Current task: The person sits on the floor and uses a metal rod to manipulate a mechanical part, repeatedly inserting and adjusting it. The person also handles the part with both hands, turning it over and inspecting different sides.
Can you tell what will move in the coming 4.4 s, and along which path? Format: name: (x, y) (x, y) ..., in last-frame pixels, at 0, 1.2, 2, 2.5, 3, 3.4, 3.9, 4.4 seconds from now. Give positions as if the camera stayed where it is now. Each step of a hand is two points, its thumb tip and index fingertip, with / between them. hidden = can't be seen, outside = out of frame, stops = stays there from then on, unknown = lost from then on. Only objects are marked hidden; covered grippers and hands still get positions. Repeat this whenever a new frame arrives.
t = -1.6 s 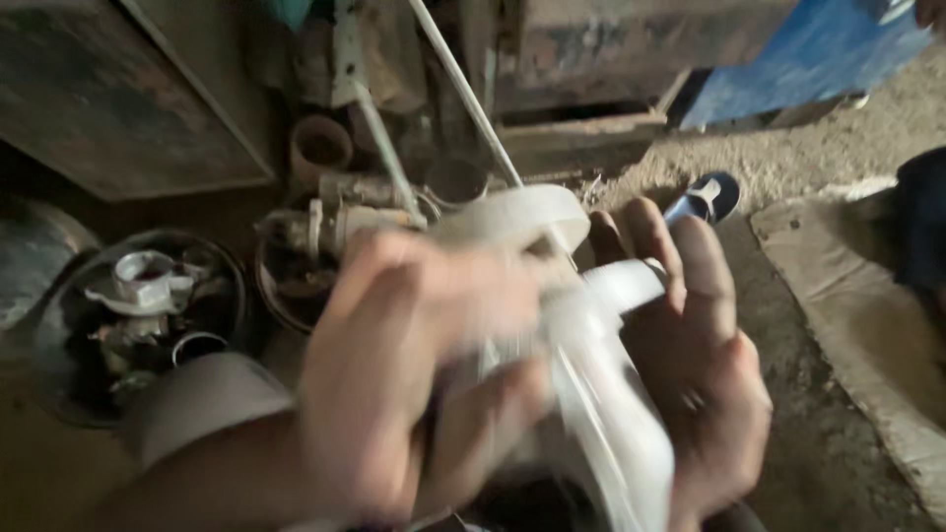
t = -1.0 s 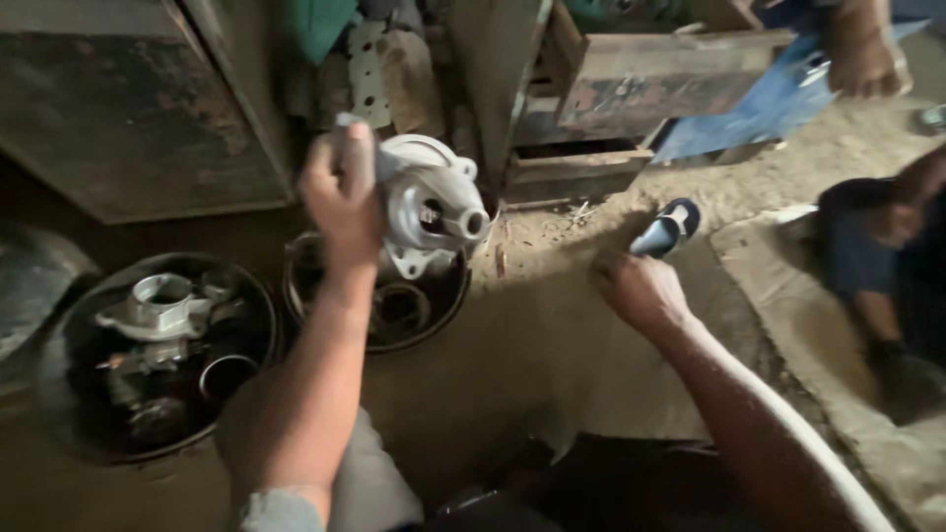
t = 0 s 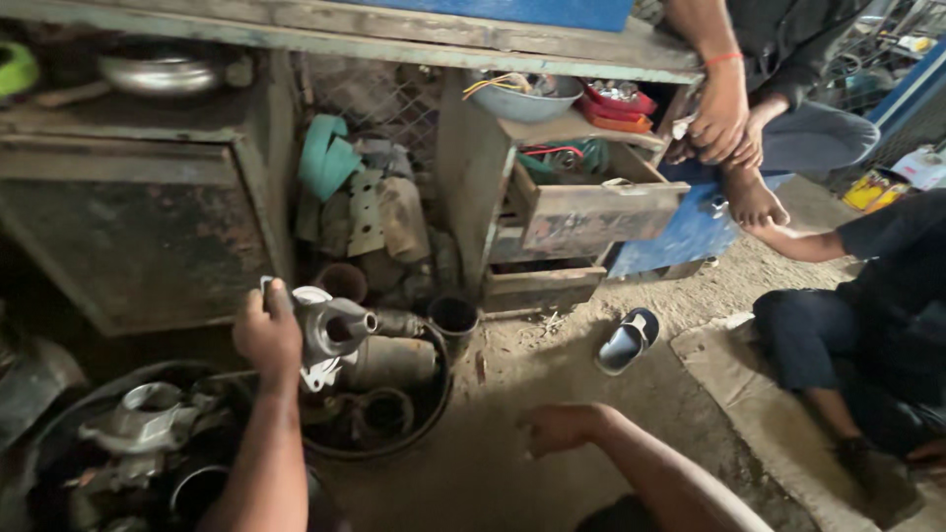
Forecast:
silver starter motor housing with two long bolts: (325, 328) (354, 361) (348, 361) (352, 363) stops
left hand: (278, 278)/(270, 294) (341, 299)/(327, 319) (340, 300)/(325, 310) (343, 303)/(326, 314) (347, 306)/(331, 318) (350, 307)/(335, 319) stops
right hand: (526, 459)/(514, 425) (627, 332)/(656, 312) (588, 293)/(634, 269) (595, 296)/(548, 301) (607, 294)/(555, 315) (672, 286)/(611, 339) (574, 155)/(476, 172) (420, 327)/(329, 292)

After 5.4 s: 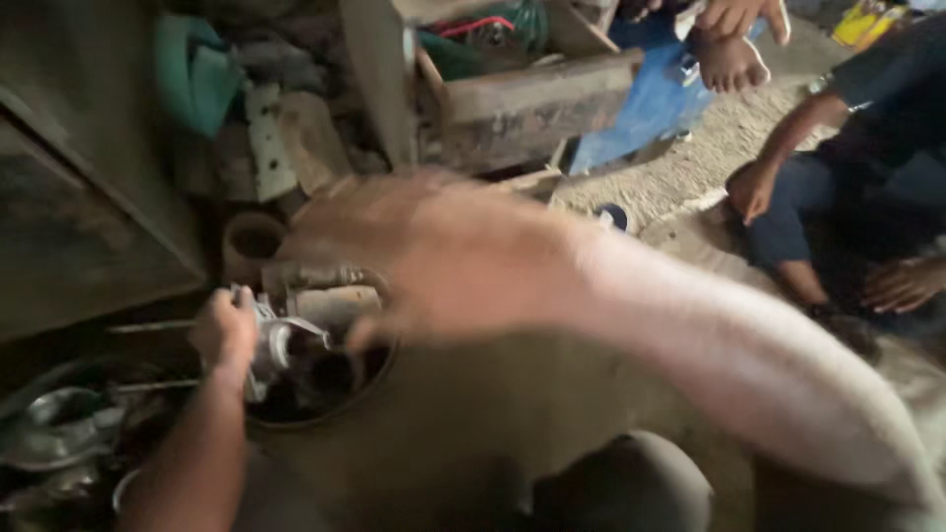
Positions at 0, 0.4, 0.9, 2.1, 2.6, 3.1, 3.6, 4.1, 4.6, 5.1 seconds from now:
right hand: (354, 350)/(279, 247) (434, 368)/(415, 280) (420, 356)/(398, 250) (640, 274)/(617, 258) (517, 126)/outside outside outside (439, 105)/outside (482, 159)/(452, 27) (409, 123)/(378, 5)

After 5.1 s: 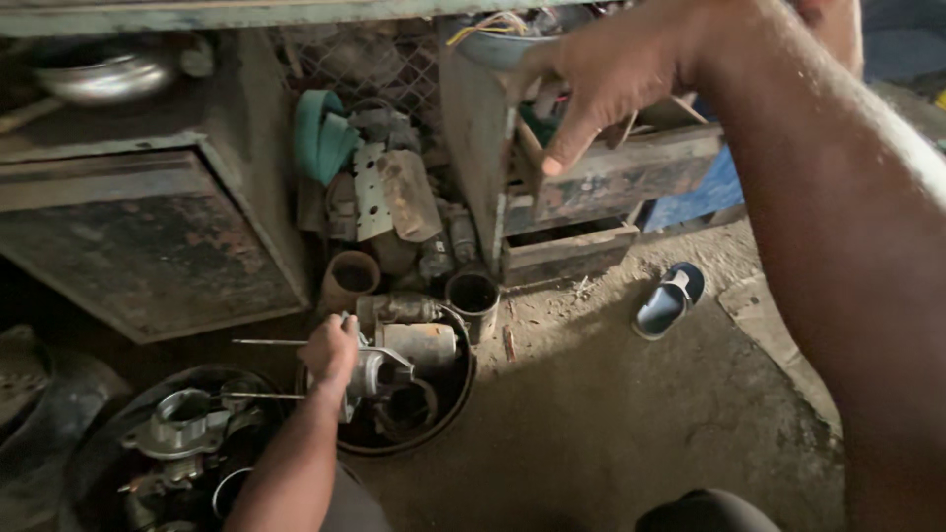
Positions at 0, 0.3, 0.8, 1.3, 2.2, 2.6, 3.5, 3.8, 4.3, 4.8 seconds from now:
left hand: (357, 306)/(342, 318) (356, 306)/(342, 317) (355, 309)/(341, 319) (357, 307)/(345, 315) (356, 309)/(343, 319) (356, 309)/(345, 319) (360, 308)/(347, 318) (360, 309)/(346, 320) (377, 321)/(360, 328) (378, 325)/(361, 324)
right hand: (547, 182)/(521, 88) (554, 198)/(526, 114) (557, 225)/(528, 146) (436, 178)/(436, 90) (115, 104)/(214, 51) (146, 212)/(232, 142) (322, 218)/(362, 135) (374, 234)/(399, 162) (519, 379)/(520, 349) (524, 370)/(523, 337)

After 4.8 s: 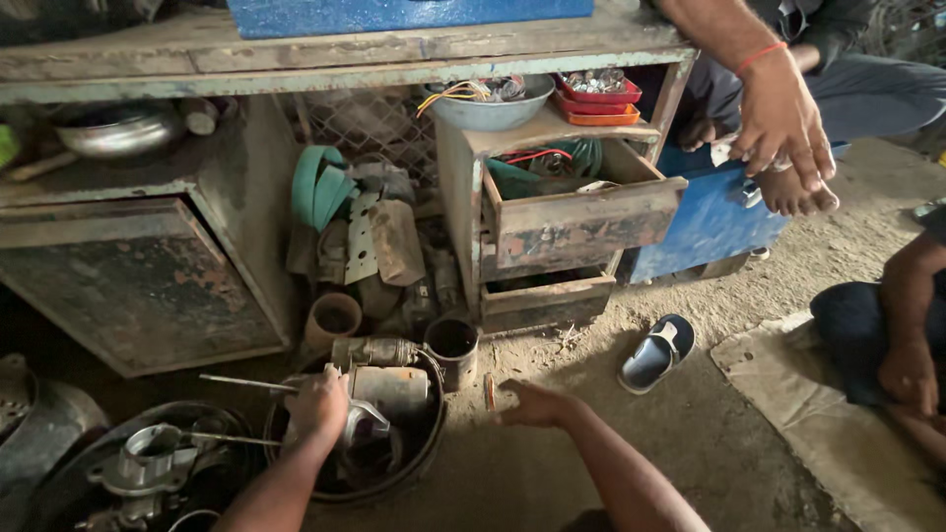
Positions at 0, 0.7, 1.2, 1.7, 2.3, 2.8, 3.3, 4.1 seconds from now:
silver starter motor housing with two long bolts: (349, 415) (351, 423) (352, 427) (353, 431) (349, 432) (370, 417) (435, 417) (477, 454)
left hand: (350, 369)/(334, 368) (352, 372)/(338, 371) (357, 377)/(344, 378) (345, 371)/(332, 368) (348, 370)/(334, 379) (373, 385)/(361, 373) (423, 363)/(408, 366) (474, 442)/(464, 430)
right hand: (496, 421)/(500, 386) (498, 414)/(503, 370) (313, 486)/(280, 393) (464, 479)/(454, 436) (475, 490)/(465, 440) (463, 475)/(468, 426) (472, 435)/(446, 429) (512, 421)/(474, 414)

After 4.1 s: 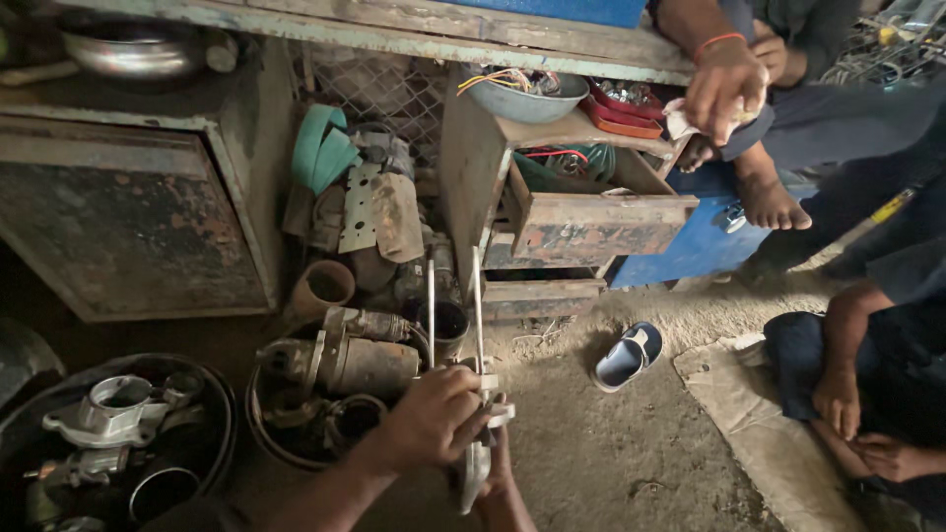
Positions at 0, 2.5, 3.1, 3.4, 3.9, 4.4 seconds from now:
silver starter motor housing with two long bolts: (473, 429) (455, 430) (457, 434) (448, 437) (452, 440) (451, 444)
left hand: (485, 416)/(477, 404) outside/(457, 6) (393, 351)/(389, 352) (405, 395)/(396, 396) (408, 409)/(404, 393) (445, 364)/(441, 353)
right hand: (500, 402)/(463, 393) (491, 410)/(449, 403) (492, 418)/(450, 409) (495, 419)/(453, 409) (499, 421)/(452, 414) (495, 427)/(450, 422)

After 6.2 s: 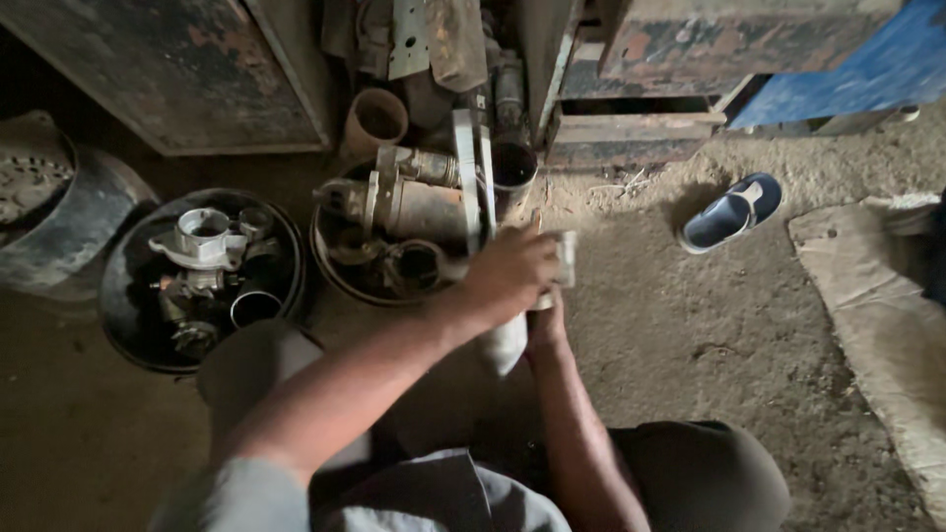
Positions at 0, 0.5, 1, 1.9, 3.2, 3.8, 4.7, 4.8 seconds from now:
silver starter motor housing with two long bolts: (517, 296) (507, 284) (527, 275) (487, 260) (475, 253) stops
left hand: (542, 269)/(542, 268) (493, 286)/(498, 286) (432, 240)/(424, 235) (454, 277)/(465, 276) (469, 257)/(465, 245) (442, 274)/(437, 269) (460, 265)/(472, 253) (445, 274)/(455, 258)
right hand: (555, 276)/(519, 259) (545, 263)/(519, 246) (551, 262)/(554, 252) (500, 241)/(503, 232) (488, 223)/(482, 223) (479, 226)/(479, 222) stops

